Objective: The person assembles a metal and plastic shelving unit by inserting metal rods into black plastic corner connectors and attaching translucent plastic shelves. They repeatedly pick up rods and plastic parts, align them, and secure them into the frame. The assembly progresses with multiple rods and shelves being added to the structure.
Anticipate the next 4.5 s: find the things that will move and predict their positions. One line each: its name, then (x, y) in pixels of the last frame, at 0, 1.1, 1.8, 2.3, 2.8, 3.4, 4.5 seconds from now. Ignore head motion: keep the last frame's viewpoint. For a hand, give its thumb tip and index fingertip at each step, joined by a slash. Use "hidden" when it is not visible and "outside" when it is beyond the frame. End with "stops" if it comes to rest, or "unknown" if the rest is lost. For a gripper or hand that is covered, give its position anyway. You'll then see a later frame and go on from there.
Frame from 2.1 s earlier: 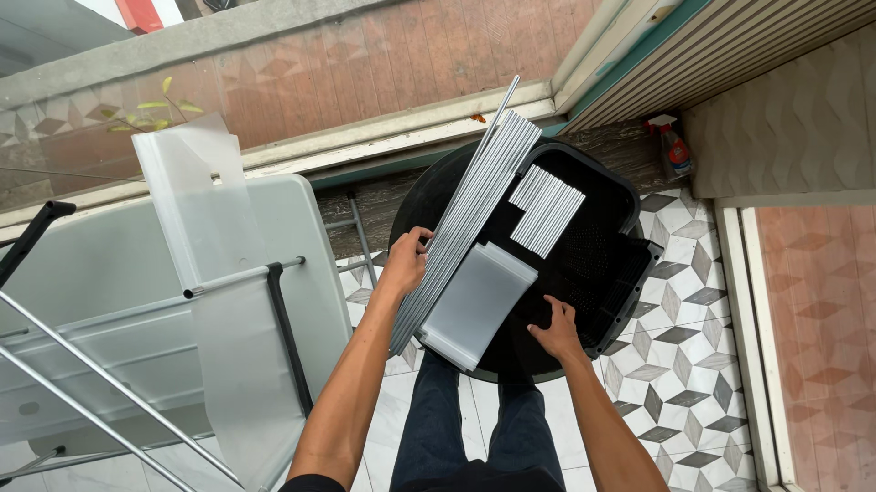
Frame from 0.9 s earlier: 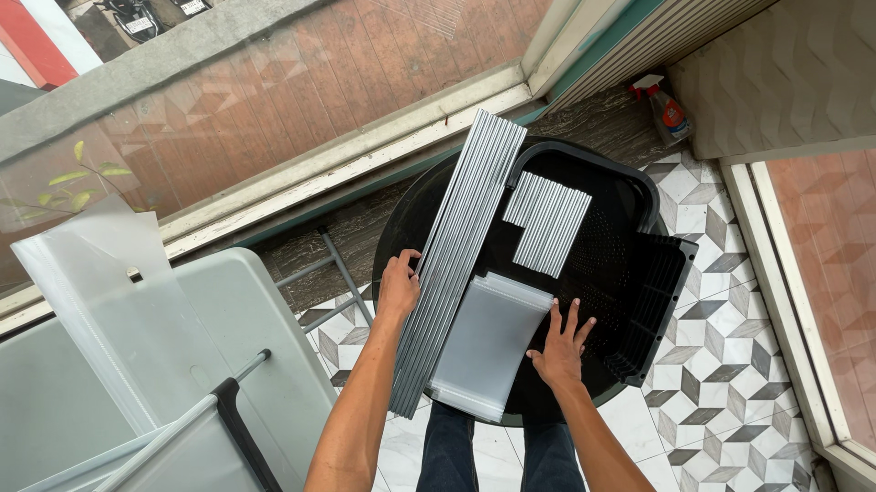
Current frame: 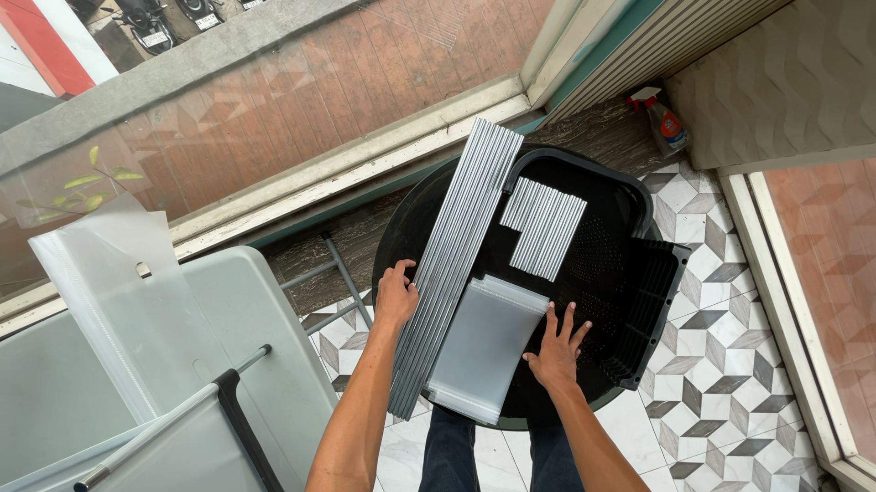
left hand: (411, 287)/(411, 263) outside outside outside outside outside outside
right hand: (524, 359)/(551, 305) (514, 434)/(501, 403) outside outside outside outside outside

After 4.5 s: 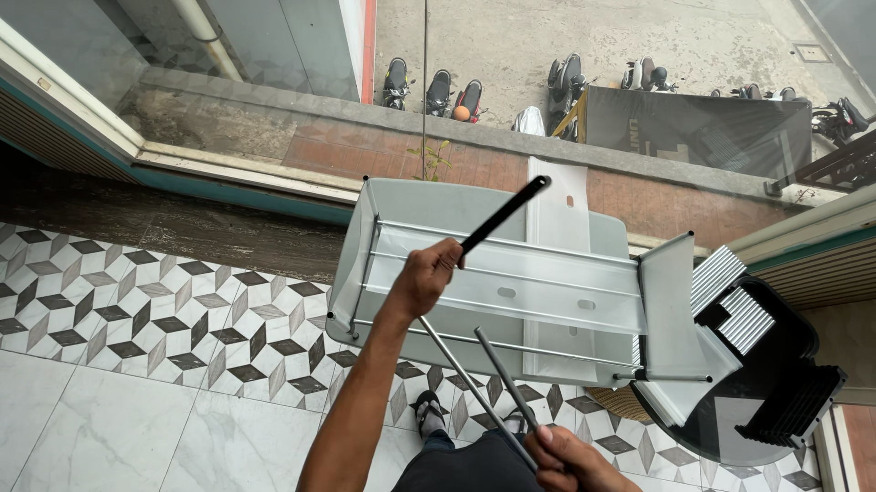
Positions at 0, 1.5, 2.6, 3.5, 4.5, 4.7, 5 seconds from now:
long silver metal rod: (528, 414) (545, 441) (539, 450) (600, 456) outside (835, 291) (761, 260)
long silver metal rod: (479, 396) (443, 357) (529, 306) (519, 312) stops
black plastic connector bar: (493, 223) (391, 230) (365, 226) (361, 235) (361, 235) hidden hidden
left hand: (460, 244)/(458, 270) (381, 248)/(377, 244) (364, 256)/(358, 235) (594, 448)/(600, 436) (830, 409)/(847, 395) (810, 331)/(828, 314) (750, 282)/(769, 264)
right hand: (551, 419)/(566, 453) (553, 451)/(552, 482) (542, 440)/(544, 474) (612, 458)/(600, 485) outside (849, 429)/(823, 417) (748, 391)/(742, 383)

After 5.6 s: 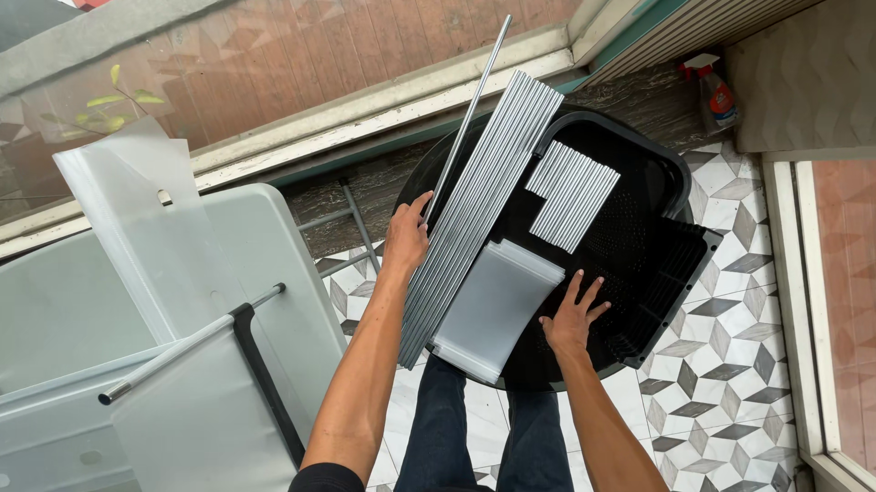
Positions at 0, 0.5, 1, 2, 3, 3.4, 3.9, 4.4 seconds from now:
long silver metal rod: (441, 184) (438, 206) (437, 205) (438, 206) hidden hidden hidden hidden
right hand: (540, 323)/(582, 273) (542, 320)/(582, 271) (540, 316)/(578, 266) (541, 316)/(578, 266) (520, 433)/(523, 420) (524, 425)/(523, 414) (506, 435)/(509, 423) (520, 427)/(522, 417)

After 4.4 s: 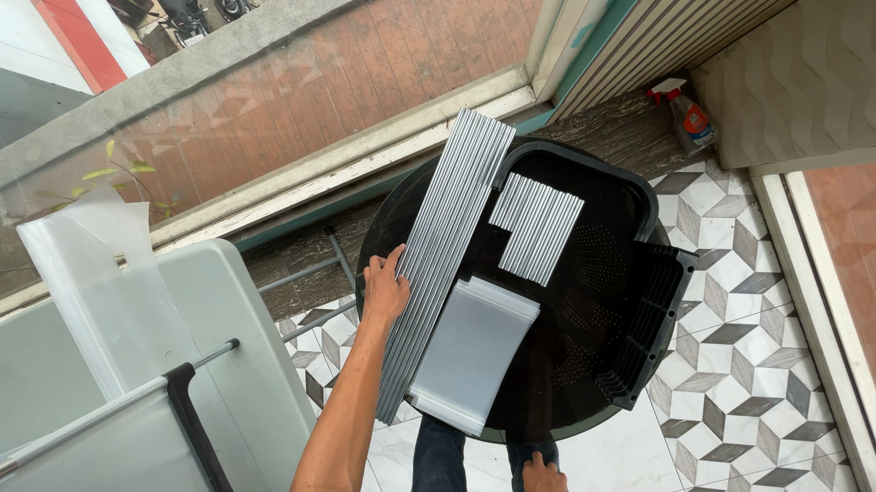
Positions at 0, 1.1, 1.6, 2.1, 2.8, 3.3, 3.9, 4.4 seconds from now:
left hand: (400, 282)/(400, 247) (403, 281)/(396, 244) (446, 451)/(444, 413) outside outside outside outside outside

